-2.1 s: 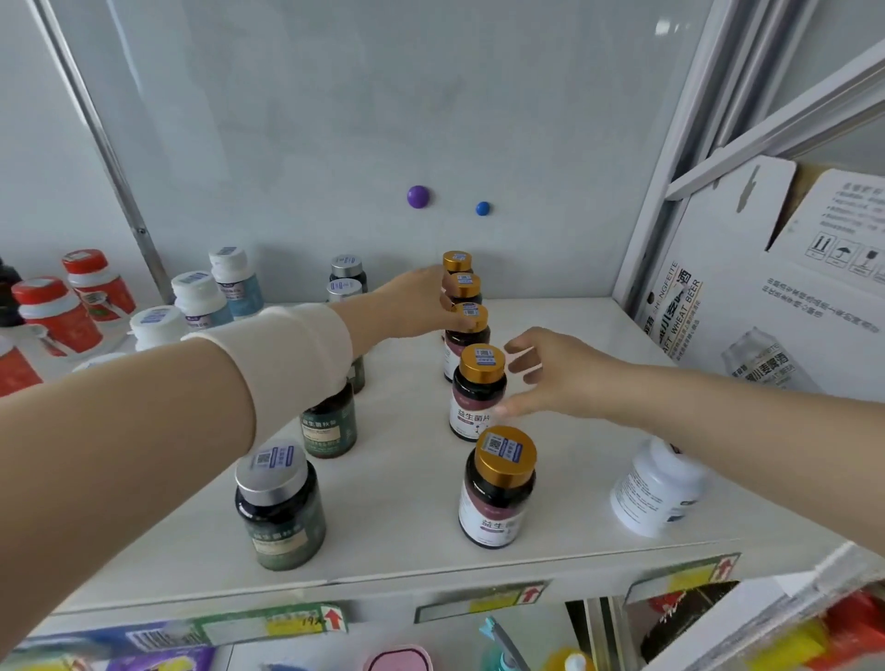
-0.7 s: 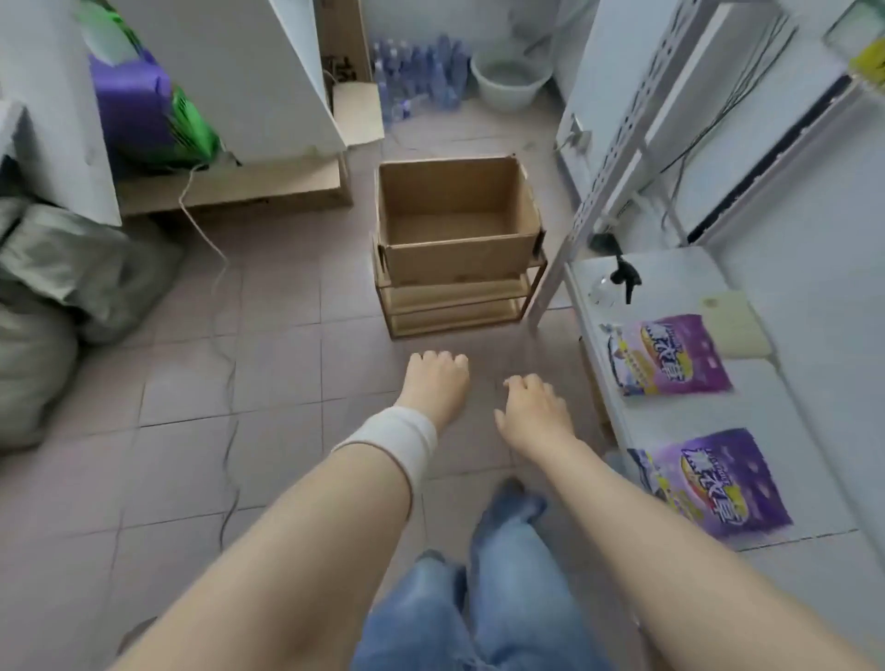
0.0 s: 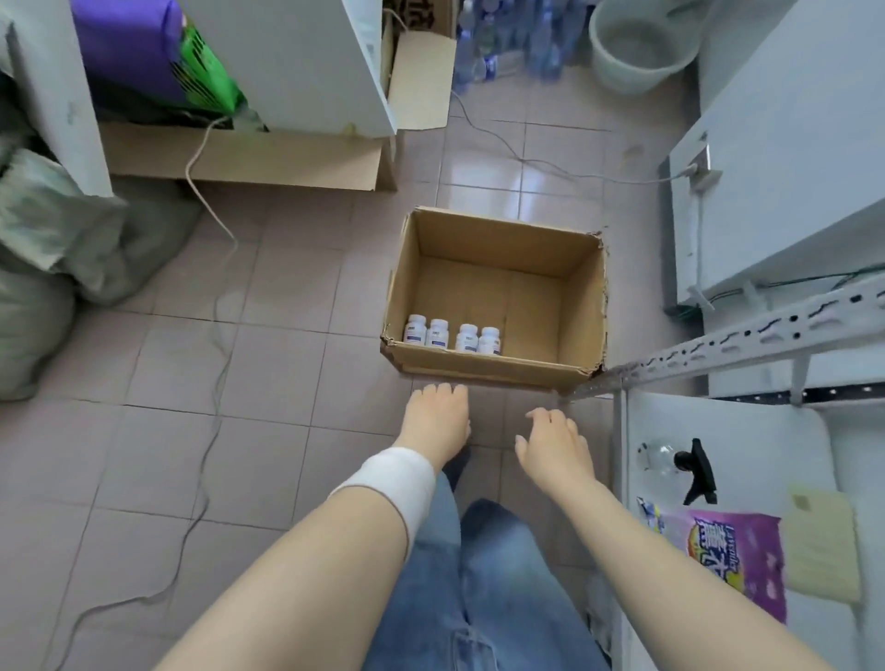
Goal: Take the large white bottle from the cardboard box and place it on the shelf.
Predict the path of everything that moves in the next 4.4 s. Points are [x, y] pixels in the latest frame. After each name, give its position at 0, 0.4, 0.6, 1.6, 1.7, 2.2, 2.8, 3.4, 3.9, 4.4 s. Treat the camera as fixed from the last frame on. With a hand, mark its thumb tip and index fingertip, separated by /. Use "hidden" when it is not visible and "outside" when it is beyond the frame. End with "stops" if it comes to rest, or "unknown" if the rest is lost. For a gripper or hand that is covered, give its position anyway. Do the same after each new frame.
white bottle with blue-striped label: [467, 339] [467, 339] [467, 339] [514, 267] [517, 253] [645, 361] hidden hidden hidden hidden
white bottle with blue-striped label: [489, 342] [489, 342] [489, 342] [558, 298] [570, 293] [690, 473] hidden hidden hidden hidden
left hand: [465, 410]/[457, 393] [477, 321]/[469, 311] [472, 322]/[459, 313] [524, 247]/[519, 241] [535, 229]/[530, 225] [733, 337]/[705, 349] unknown
right hand: [520, 430]/[531, 407] [501, 334]/[518, 327] [488, 347]/[506, 350] [545, 294]/[561, 300] [555, 290]/[569, 298] [668, 447]/[678, 446] unknown

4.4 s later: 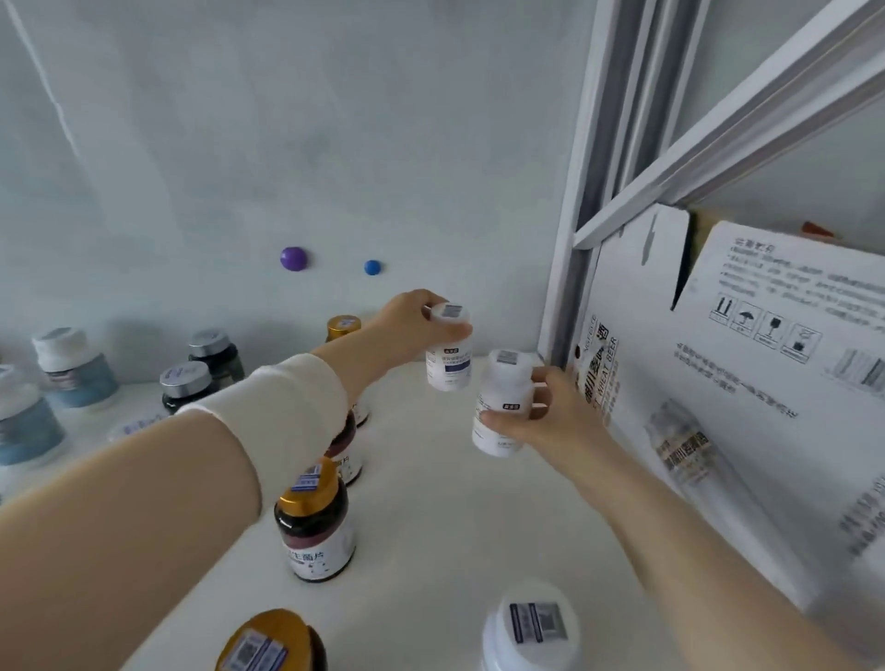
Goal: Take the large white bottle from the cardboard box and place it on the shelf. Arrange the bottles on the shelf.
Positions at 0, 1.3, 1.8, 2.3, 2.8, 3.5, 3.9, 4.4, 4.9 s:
white bottle with blue-striped label: [448, 349] [470, 333] stops
white bottle with blue-striped label: [503, 404] [472, 387] [480, 363] stops
left hand: [468, 323]/[452, 311] [408, 296]/[407, 262] outside unknown
right hand: [480, 414]/[508, 378] [461, 357]/[488, 311] outside unknown

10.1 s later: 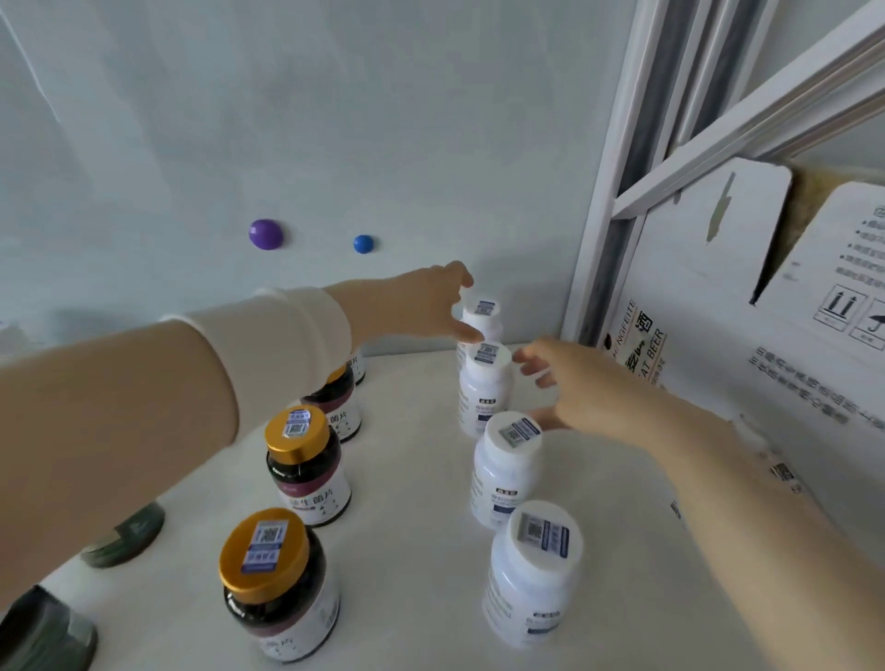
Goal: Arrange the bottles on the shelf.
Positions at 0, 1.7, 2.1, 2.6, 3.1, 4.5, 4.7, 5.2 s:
gold-capped bottle with purple label: [281, 585] [281, 585] [281, 585] [280, 577] [271, 593] [280, 614] stops
gold-capped bottle with purple label: [333, 405] [333, 405] [333, 405] [333, 405] [333, 405] [320, 387] [319, 386] [312, 389]
left hand: [481, 334]/[472, 279] [236, 454]/[278, 388] [245, 578]/[264, 456] [270, 595]/[293, 498] [264, 629]/[282, 501] [334, 380]/[349, 336] [332, 378]/[351, 334] [276, 362]/[310, 311]
right hand: [502, 424]/[504, 351] [461, 428]/[446, 327] outside outside outside [283, 486]/[302, 421] [296, 479]/[315, 417] [340, 454]/[366, 369]

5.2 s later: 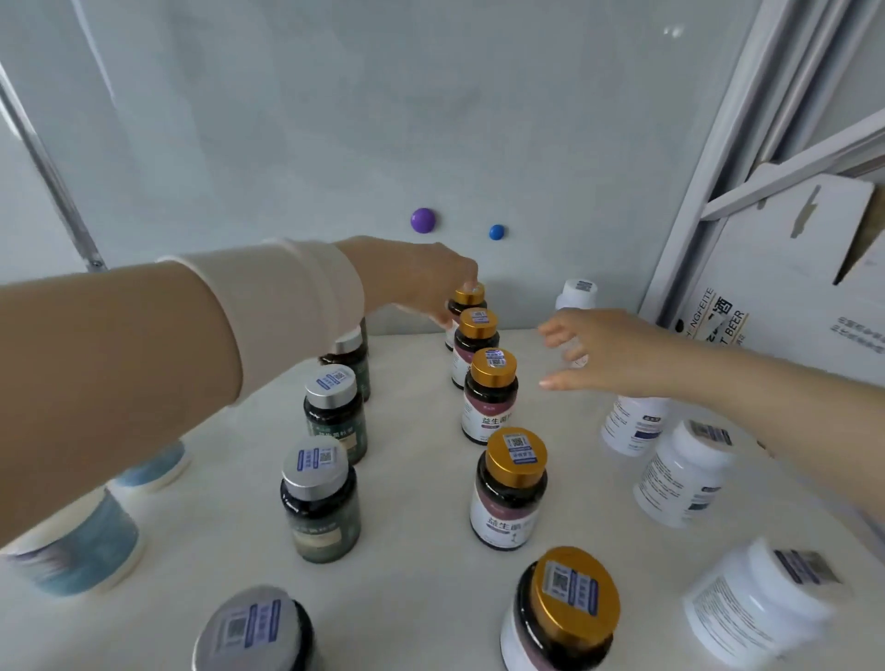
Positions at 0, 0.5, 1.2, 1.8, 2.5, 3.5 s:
silver-capped bottle with green label: [335, 414] [335, 414] [328, 412] [330, 415] [317, 438] [317, 438]
white bottle with light blue label: [72, 542] [72, 542] [72, 542] [72, 542] [72, 542] [13, 528]
white bottle with light blue label: [152, 466] [152, 466] [152, 466] [152, 466] [152, 466] [32, 408]
left hand: [453, 319]/[470, 282] [297, 383]/[338, 342] [338, 414]/[353, 358] [337, 420]/[352, 363] [11, 426]/[71, 364] [38, 534]/[84, 467]
right hand: [531, 385]/[529, 327] [455, 393]/[455, 322] [282, 537]/[353, 441] [291, 536]/[343, 455] [190, 425]/[220, 352] [79, 433]/[107, 402]

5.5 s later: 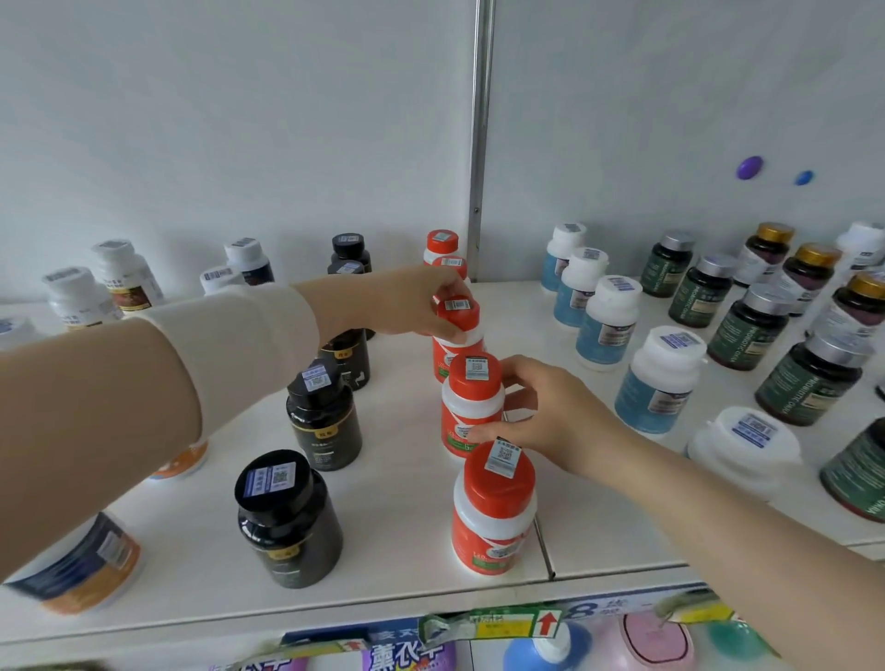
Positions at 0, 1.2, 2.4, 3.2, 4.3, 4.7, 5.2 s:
black bottle with gold lettering: [344, 357] [344, 357] [328, 343] hidden [200, 356] stops
white bottle with navy and orange label: [177, 459] [177, 459] [177, 459] [177, 459] [143, 419] [134, 422] [125, 423]
white bottle with navy and orange label: [199, 362] [199, 362] [199, 362] [199, 362] [157, 360] [154, 359] [108, 366]
left hand: [453, 340]/[461, 296] [322, 301]/[353, 273] [347, 337]/[361, 300] [109, 330]/[157, 294] [186, 352]/[208, 317] [191, 353]/[212, 321] outside/[19, 258]
right hand: [457, 423]/[466, 366] [438, 332]/[431, 261] [297, 415]/[338, 359] [214, 382]/[237, 310] [123, 430]/[162, 386] [120, 429]/[165, 388] [68, 326]/[123, 287]

